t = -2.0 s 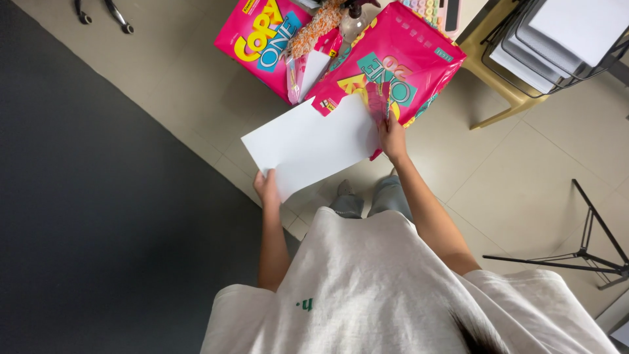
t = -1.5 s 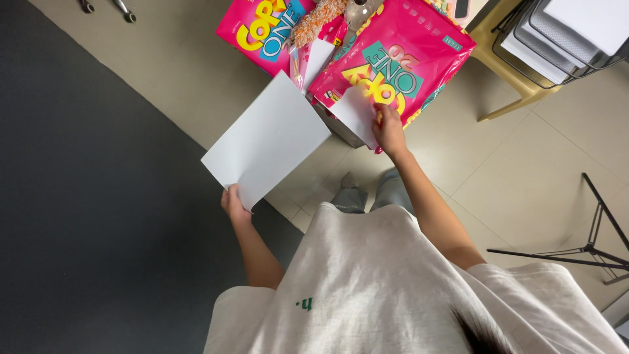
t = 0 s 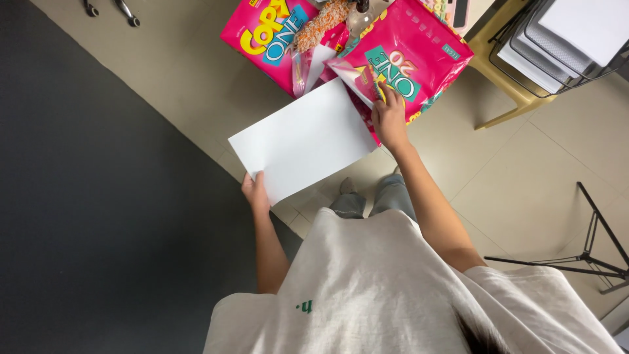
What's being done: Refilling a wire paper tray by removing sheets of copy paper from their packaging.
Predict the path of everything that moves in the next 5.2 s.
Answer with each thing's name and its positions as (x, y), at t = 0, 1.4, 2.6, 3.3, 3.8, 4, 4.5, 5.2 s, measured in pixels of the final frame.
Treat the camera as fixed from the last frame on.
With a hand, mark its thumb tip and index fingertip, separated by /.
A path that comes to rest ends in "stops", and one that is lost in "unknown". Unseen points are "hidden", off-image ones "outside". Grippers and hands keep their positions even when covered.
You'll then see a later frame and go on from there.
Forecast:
stack of white copy paper: (304, 141) (307, 147) (462, 110) (476, 150) (490, 140) (495, 139) (502, 132) hidden
pink Copy One 20 paper pack marked LONG: (403, 65) (342, 143) stops
left hand: (260, 172)/(258, 165) (256, 150)/(254, 142) (419, 116)/(414, 111) (451, 145)/(444, 142) (469, 131)/(456, 124) (479, 120)/(472, 116) (476, 117)/(472, 113) (465, 113)/(466, 113)
right hand: (373, 107)/(375, 105) (345, 125)/(340, 123) (483, 136)/(480, 134) (497, 167)/(490, 168) (510, 165)/(505, 164) (508, 167)/(504, 166) (529, 147)/(531, 149) (523, 143)/(519, 139)

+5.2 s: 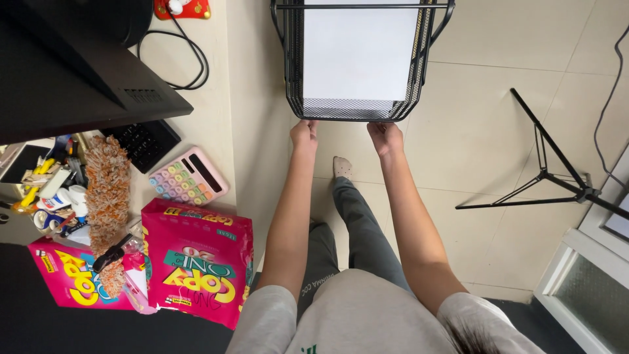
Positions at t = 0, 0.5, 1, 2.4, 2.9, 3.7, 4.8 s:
left hand: (305, 117)/(309, 114) (306, 119)/(308, 116) (310, 123)/(310, 120) (132, 256)/(129, 249) (172, 226)/(166, 220) (149, 230)/(158, 222) (156, 230)/(163, 219)
right hand: (383, 117)/(378, 113) (387, 118)/(381, 114) (391, 123)/(385, 120) (132, 250)/(120, 240) (144, 219)/(139, 211) (135, 190)/(141, 184) (129, 204)/(138, 202)

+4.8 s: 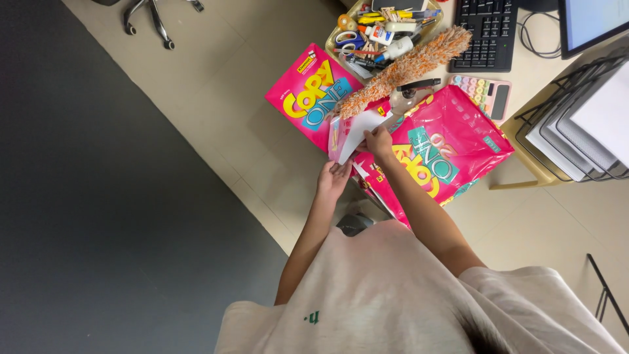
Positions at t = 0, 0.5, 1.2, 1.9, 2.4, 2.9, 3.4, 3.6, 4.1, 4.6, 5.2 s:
stack of white copy paper: (361, 134) (363, 140) (386, 170) (468, 153) (459, 153) (504, 199) (524, 217) (535, 215) (551, 209) (564, 203) hidden
left hand: (332, 160)/(341, 158) (337, 166)/(340, 164) (356, 184)/(352, 174) (404, 166)/(399, 158) (409, 161)/(406, 158) (467, 193)/(461, 175) (491, 209)/(479, 194) (505, 206)/(489, 192) (532, 193)/(520, 180) (534, 190)/(524, 186) (545, 171)/(540, 171)
right hand: (365, 130)/(368, 133) (380, 143)/(384, 146) (470, 165)/(440, 163) (489, 185)/(502, 171) (492, 184)/(497, 177) (535, 223)/(530, 230) (563, 235)/(551, 238) (577, 231)/(563, 231) (579, 231)/(570, 229) (590, 227)/(582, 224) (589, 211)/(589, 209)

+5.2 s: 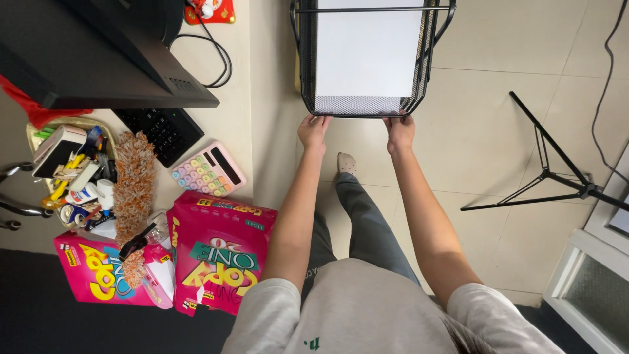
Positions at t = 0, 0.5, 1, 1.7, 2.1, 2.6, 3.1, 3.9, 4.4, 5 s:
pink Copy One 20 paper pack marked LONG: (222, 254) (222, 254) (222, 254) (222, 254) (222, 254) (222, 254) (211, 250) (81, 311) (52, 292) (52, 292)
left hand: (321, 113)/(320, 113) (329, 115)/(332, 108) (321, 110)/(325, 105) (318, 98)/(325, 101) (332, 129)/(332, 123) (243, 258)/(239, 238) (196, 276)/(176, 274) (159, 291)/(158, 283) (177, 241)/(179, 232) (202, 253)/(203, 246)
right hand: (394, 111)/(395, 107) (400, 118)/(403, 105) (400, 122)/(405, 107) (404, 123)/(407, 108) (388, 142)/(390, 126) (269, 243)/(251, 229) (240, 209)/(233, 187) (67, 344)/outside (211, 289)/(192, 282) (212, 285)/(206, 271)

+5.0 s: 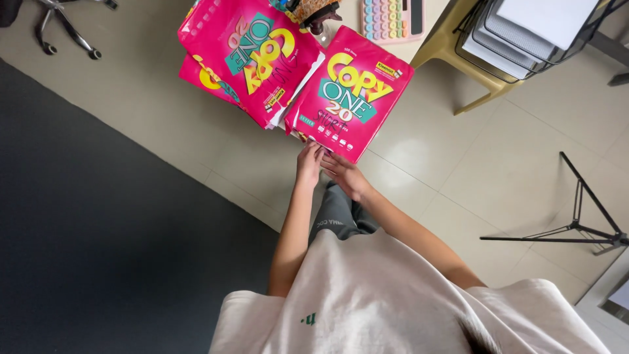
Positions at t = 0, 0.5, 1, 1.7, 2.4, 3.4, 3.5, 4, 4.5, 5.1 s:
stack of white copy paper: hidden hidden hidden hidden (366, 120) (349, 140) (350, 140) (353, 160) (361, 180) (394, 71)
left hand: (314, 144)/(317, 140) (325, 140)/(329, 140) (329, 132)/(335, 131) (356, 115)/(354, 117) (357, 112)/(356, 116) (334, 158)/(332, 155) (335, 159)/(334, 154) (306, 143)/(316, 148) (329, 178)/(334, 156) (353, 94)/(347, 73)
right hand: (331, 164)/(326, 152) (342, 158)/(347, 148) (350, 148)/(358, 140) (366, 130)/(369, 123) (372, 122)/(370, 124) (376, 156)/(385, 156) (377, 157)/(382, 154) (379, 191)/(378, 182) (393, 196)/(386, 191) (421, 116)/(428, 106)

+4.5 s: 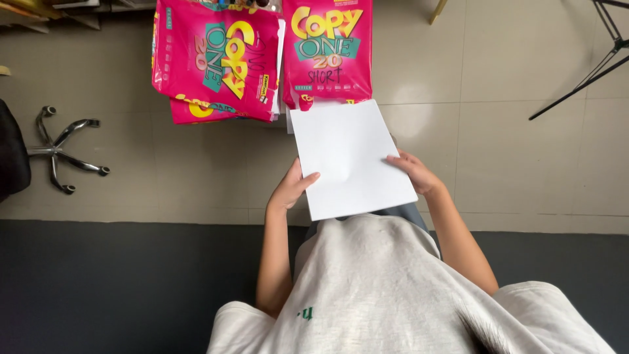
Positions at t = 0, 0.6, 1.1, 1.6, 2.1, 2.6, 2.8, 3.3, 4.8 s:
stack of white copy paper: (351, 159) (315, 48) (296, 57) (290, 45) outside outside outside outside outside
left hand: (319, 175)/(315, 151) (296, 89)/(281, 73) (275, 91)/(264, 84) (277, 84)/(273, 87) (341, 13)/(328, 8) outside outside outside outside
right hand: (388, 157)/(382, 155) (367, 73)/(369, 60) (343, 66)/(344, 50) (341, 51)/(339, 33) outside outside outside outside outside

